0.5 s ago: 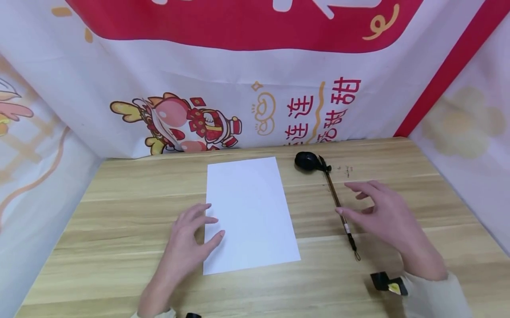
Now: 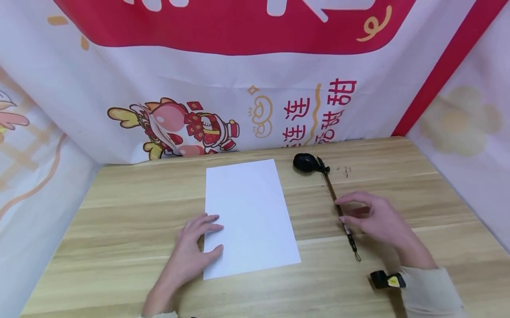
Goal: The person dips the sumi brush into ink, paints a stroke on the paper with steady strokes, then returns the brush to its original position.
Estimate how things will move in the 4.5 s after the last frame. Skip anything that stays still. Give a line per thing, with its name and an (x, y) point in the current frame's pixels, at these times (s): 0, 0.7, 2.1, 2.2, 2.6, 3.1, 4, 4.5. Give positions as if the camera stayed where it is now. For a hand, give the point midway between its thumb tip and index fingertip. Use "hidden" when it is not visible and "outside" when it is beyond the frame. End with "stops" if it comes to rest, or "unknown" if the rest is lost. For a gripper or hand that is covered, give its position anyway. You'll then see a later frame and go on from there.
brown wooden sumi brush with black ends: (337, 205) (337, 205) (335, 205) (335, 205) (335, 204) (342, 195) (331, 192) (332, 178)
right hand: (333, 210) (331, 213) (327, 215) (327, 215) (327, 213) (336, 207) (335, 200) (331, 179)

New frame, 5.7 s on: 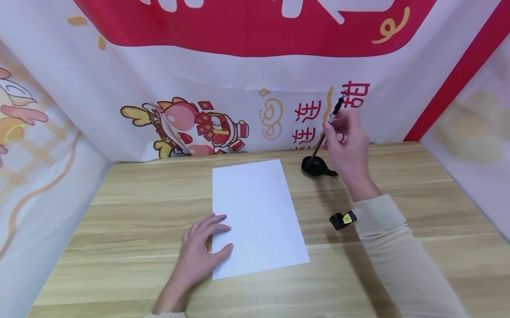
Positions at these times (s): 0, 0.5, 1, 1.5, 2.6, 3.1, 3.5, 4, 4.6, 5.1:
brown wooden sumi brush with black ends: (325, 133) (326, 136) (332, 140) (334, 141) (333, 139) (343, 140) (350, 141) stops
right hand: (324, 119) (325, 123) (332, 128) (335, 130) (329, 132) (343, 131) (352, 132) (358, 131) (355, 132) (353, 131)

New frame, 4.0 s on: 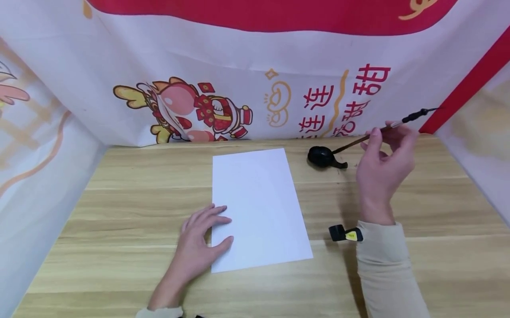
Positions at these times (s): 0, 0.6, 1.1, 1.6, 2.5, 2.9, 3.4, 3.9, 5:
brown wooden sumi brush with black ends: (375, 134) (372, 134) (371, 134) (365, 134) (359, 135) (360, 134) (363, 133) (364, 131) (282, 155)
right hand: (376, 122) (373, 123) (371, 122) (366, 122) (361, 123) (363, 122) (363, 122) (365, 120) (281, 149)

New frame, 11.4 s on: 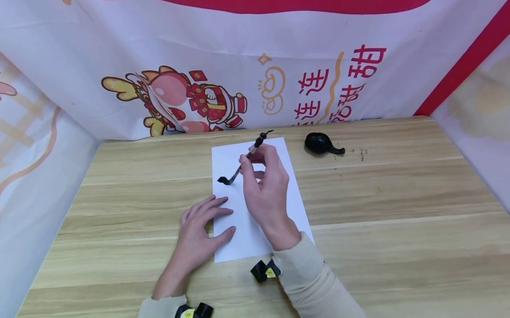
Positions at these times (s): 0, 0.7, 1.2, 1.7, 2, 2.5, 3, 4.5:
brown wooden sumi brush with black ends: (247, 158) (250, 157) (256, 155) (260, 153) (261, 153) (264, 152) (270, 150) (292, 145)
right hand: (242, 154) (246, 152) (252, 150) (256, 148) (258, 148) (261, 146) (266, 145) (289, 137)

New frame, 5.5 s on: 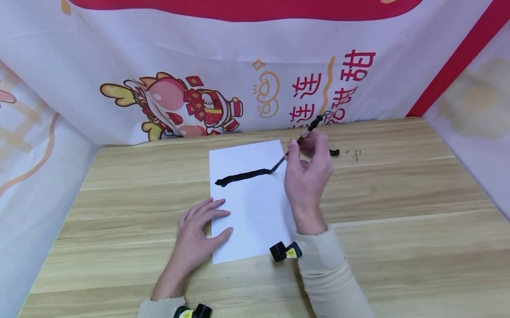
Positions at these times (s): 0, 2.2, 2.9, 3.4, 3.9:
brown wooden sumi brush with black ends: (296, 144) (305, 142) (308, 142) (328, 137) (353, 124)
right hand: (293, 138) (302, 135) (305, 133) (326, 128) (351, 112)

